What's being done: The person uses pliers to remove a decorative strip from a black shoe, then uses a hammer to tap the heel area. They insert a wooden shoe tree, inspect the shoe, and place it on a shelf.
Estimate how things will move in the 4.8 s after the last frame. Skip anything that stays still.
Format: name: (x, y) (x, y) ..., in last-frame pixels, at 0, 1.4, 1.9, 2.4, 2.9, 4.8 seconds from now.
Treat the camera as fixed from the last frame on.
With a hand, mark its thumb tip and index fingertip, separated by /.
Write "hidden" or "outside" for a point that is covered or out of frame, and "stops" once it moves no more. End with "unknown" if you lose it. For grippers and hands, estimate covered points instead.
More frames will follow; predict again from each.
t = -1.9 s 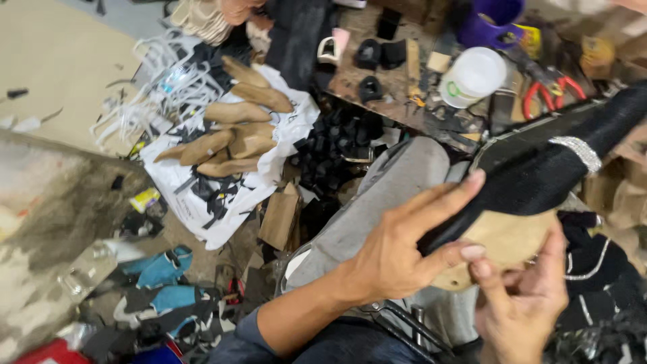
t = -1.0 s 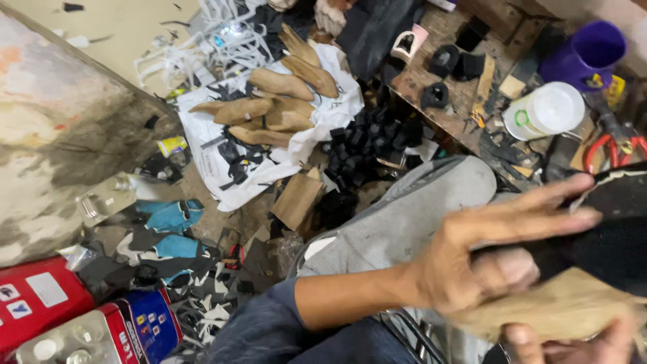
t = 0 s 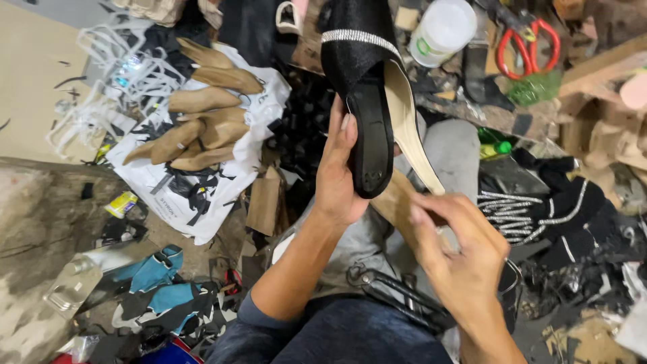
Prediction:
black pointed shoe with rhinestone strap: (366, 86) (360, 143) (417, 191) stops
wooden shoe last: (404, 207) (542, 195) (405, 149) (381, 122) (367, 125) (250, 233)
black metal pliers: (394, 291) (394, 291) (386, 291) (421, 281) (402, 237) hidden
left hand: (346, 122)/(349, 85) (357, 179)/(338, 132) (358, 160)/(360, 135) (376, 133)/(356, 110) (370, 137)/(352, 119) (280, 245)/(267, 213)
right hand: (421, 215)/(423, 200) (529, 244)/(490, 204) (399, 284)/(404, 281) (425, 288)/(403, 274) (395, 194)/(385, 209) unknown

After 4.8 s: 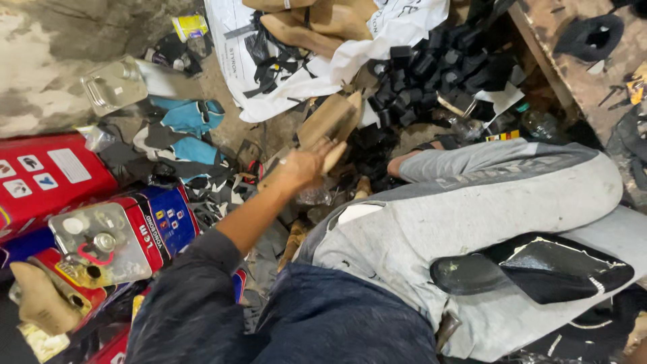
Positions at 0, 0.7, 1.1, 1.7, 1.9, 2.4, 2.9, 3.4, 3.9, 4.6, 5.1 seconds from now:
black pointed shoe with rhinestone strap: (536, 269) (536, 269) (536, 269) (536, 269) (536, 269) (536, 269) (536, 269) (553, 292) (540, 259) (549, 197) (570, 214)
wooden shoe last: (318, 164) (269, 130) (388, 127) (637, 248) (601, 165) (358, 122) (349, 11) stops
left hand: (326, 180)/(333, 140) (292, 113)/(274, 79) (382, 113)/(383, 93) (571, 290)/(575, 203) (566, 345)/(538, 198) (380, 111)/(385, 119) (385, 89)/(380, 72) (562, 276)/(565, 255) (539, 215)/(547, 205) (484, 111)/(581, 155) (507, 122)/(604, 184)

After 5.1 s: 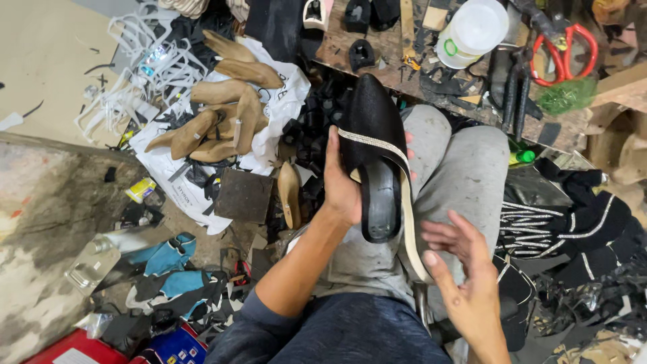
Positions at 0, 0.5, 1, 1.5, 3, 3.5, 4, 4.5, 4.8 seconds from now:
black pointed shoe with rhinestone strap: (376, 154) (435, 185) (461, 175) (437, 157) (522, 146) (498, 138) (506, 136) (518, 133) (497, 129)
left hand: (328, 128)/(401, 127) (355, 118)/(414, 117) (364, 145)/(439, 158) (363, 138)/(404, 134) (412, 218)/(399, 165) (400, 197)/(389, 164) (398, 197)/(400, 169) (396, 194)/(396, 182) (380, 181)/(393, 177)
right hand: (424, 258)/(446, 217) (402, 256)/(404, 234) (410, 254)/(420, 226) (412, 293)/(399, 277) (431, 219)/(432, 209) (416, 224)/(434, 207) (412, 224)/(422, 209) (406, 218)/(419, 203) (396, 229)/(413, 201)

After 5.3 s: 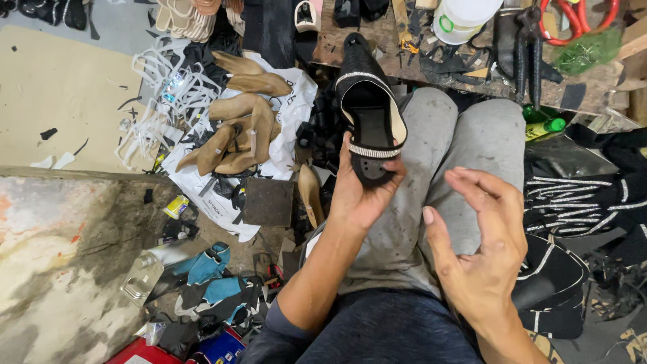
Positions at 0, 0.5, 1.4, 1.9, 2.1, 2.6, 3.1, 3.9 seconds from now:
black pointed shoe with rhinestone strap: (369, 111) (369, 110) (393, 108) (395, 119) (394, 119) (402, 120) (402, 117) (405, 89)
left hand: (346, 132)/(374, 129) (344, 130)/(373, 128) (364, 137)/(405, 142) (367, 139)/(407, 142) (366, 139)/(408, 139) (373, 140)/(410, 140) (370, 143)/(401, 148) (376, 152)/(389, 134)
right hand: (429, 212)/(451, 177) (421, 210)/(435, 179) (393, 192)/(424, 139) (415, 170)/(439, 132) (426, 167)/(437, 136) (429, 168)/(446, 138) (401, 191)/(414, 153) (420, 193)/(428, 181)

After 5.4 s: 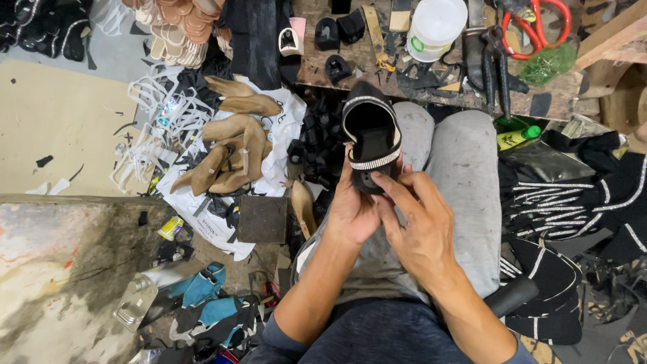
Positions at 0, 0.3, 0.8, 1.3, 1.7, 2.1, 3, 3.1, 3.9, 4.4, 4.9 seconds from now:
black pointed shoe with rhinestone strap: (371, 133) (369, 135) (367, 137) (363, 113) (372, 106) (425, 111) (437, 113) (437, 112) (382, 105) (333, 118) (313, 121)
left hand: (346, 151)/(382, 147) (341, 150)/(382, 152) (345, 147)/(372, 148) (345, 150)/(375, 151) (355, 153)/(373, 152) (398, 176)/(388, 142) (414, 189)/(393, 138) (414, 189)/(392, 138) (361, 158)/(373, 139) (313, 139)/(336, 126) (309, 148)/(328, 131)
right hand: (377, 201)/(378, 176) (372, 202)/(371, 180) (380, 208)/(378, 186) (374, 228)/(382, 207) (390, 220)/(396, 208) (412, 199)/(413, 183) (421, 197)/(420, 187) (419, 196)/(419, 186) (435, 191)/(438, 170) (415, 197)/(414, 187) (400, 200)/(398, 184)

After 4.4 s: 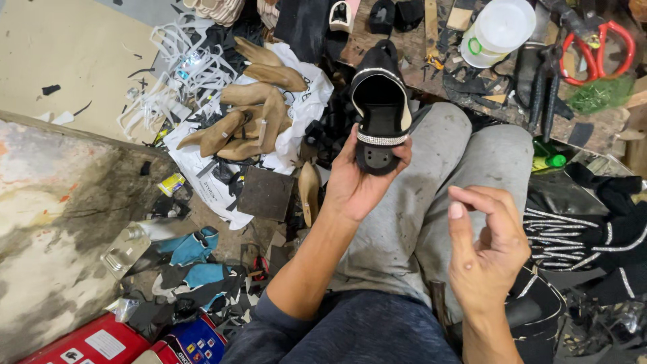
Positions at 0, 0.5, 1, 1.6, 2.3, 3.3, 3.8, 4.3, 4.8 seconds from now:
black pointed shoe with rhinestone strap: (380, 106) (357, 105) (420, 93) (515, 135) (493, 161) (522, 147) (509, 152) (470, 158) (480, 160)
left hand: (354, 123)/(381, 114) (347, 132)/(368, 118) (406, 151)/(395, 117) (457, 201)/(454, 142) (446, 208)/(452, 146) (463, 213)/(463, 161) (458, 182)/(456, 160) (433, 173)/(425, 133) (454, 191)/(440, 148)
right hand: (454, 203)/(456, 192) (437, 202)/(438, 187) (423, 201)/(429, 176) (480, 192)/(497, 165) (450, 188)/(485, 161) (460, 186)/(467, 173) (462, 201)/(465, 182) (470, 198)/(460, 197) (455, 205)/(454, 191)

